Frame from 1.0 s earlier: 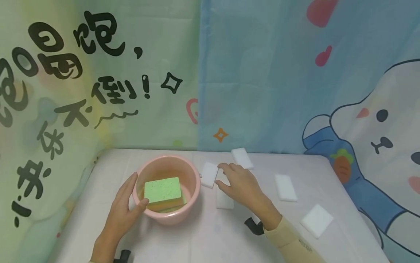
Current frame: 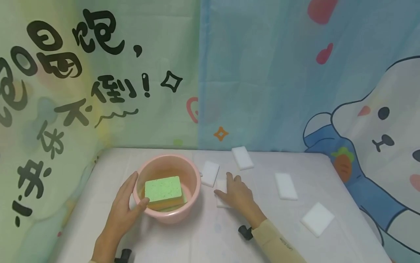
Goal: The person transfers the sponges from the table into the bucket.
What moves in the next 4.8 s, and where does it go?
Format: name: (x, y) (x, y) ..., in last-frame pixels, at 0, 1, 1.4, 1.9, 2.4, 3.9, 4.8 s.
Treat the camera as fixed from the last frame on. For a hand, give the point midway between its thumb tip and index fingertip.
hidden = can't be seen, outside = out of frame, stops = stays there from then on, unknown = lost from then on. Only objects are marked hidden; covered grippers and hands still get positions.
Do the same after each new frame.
white rectangular sponge: (224, 194) (224, 187) (227, 184) (224, 177) (218, 173) (157, 185) (159, 186)
right hand: (235, 180) (239, 180) (241, 178) (238, 174) (231, 170) (171, 180) (199, 161)

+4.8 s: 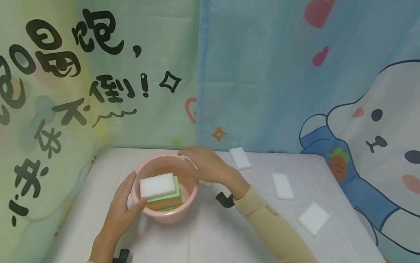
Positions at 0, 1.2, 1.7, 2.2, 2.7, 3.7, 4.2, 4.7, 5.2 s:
white rectangular sponge: (240, 159) (238, 156) (239, 157) (238, 158) (233, 154) (199, 156) (171, 168) (156, 179) (155, 182)
right hand: (198, 161) (250, 151) (253, 157) (253, 157) (249, 154) (218, 155) (192, 166) (178, 174) (178, 177)

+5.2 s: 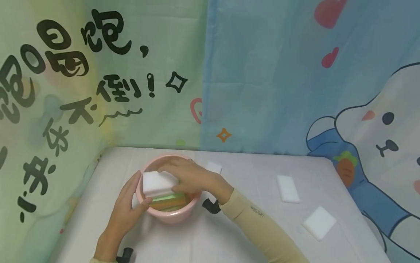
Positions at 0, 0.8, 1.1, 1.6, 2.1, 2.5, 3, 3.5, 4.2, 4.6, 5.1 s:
white rectangular sponge: (288, 188) (288, 188) (288, 188) (288, 188) (288, 188) (288, 188) (288, 188) (287, 188) (267, 176) (250, 165) (220, 162)
right hand: (182, 177) (194, 171) (217, 164) (255, 168) (261, 173) (279, 177) (297, 189) (301, 189) (284, 170) (268, 161) (242, 157)

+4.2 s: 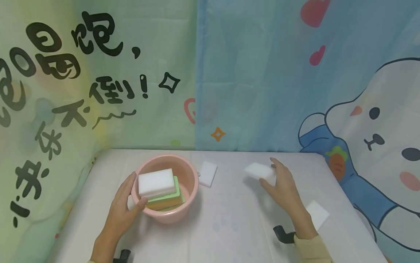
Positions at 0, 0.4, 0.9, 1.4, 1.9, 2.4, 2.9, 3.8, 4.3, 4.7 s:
white rectangular sponge: (261, 172) (243, 162) (214, 160) (194, 168) (188, 173) (186, 181) stops
right hand: (277, 166) (261, 158) (235, 154) (210, 156) (201, 157) (212, 157) (260, 163) (323, 193) (322, 198) (321, 198)

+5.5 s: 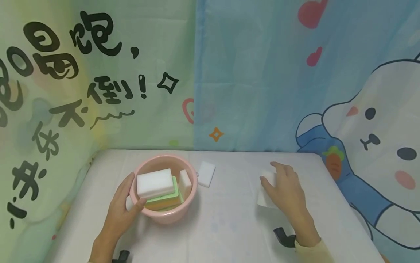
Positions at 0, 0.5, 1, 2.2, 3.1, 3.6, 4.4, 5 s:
white rectangular sponge: (268, 189) (217, 170) (180, 179) (172, 190) (175, 203) stops
right hand: (277, 168) (227, 158) (191, 161) (184, 180) (205, 163) (221, 154) (216, 158) (217, 159)

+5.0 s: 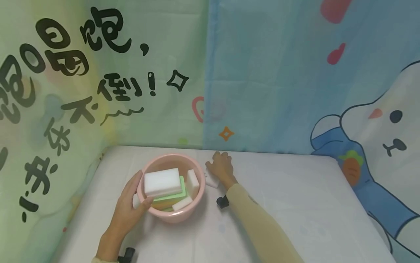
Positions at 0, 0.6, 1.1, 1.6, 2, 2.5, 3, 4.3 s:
white rectangular sponge: (213, 174) (216, 161) (211, 145) (192, 136) (172, 136) (159, 145) (159, 145) (167, 160)
right hand: (225, 159) (226, 149) (223, 135) (206, 127) (188, 125) (175, 130) (175, 132) (184, 142)

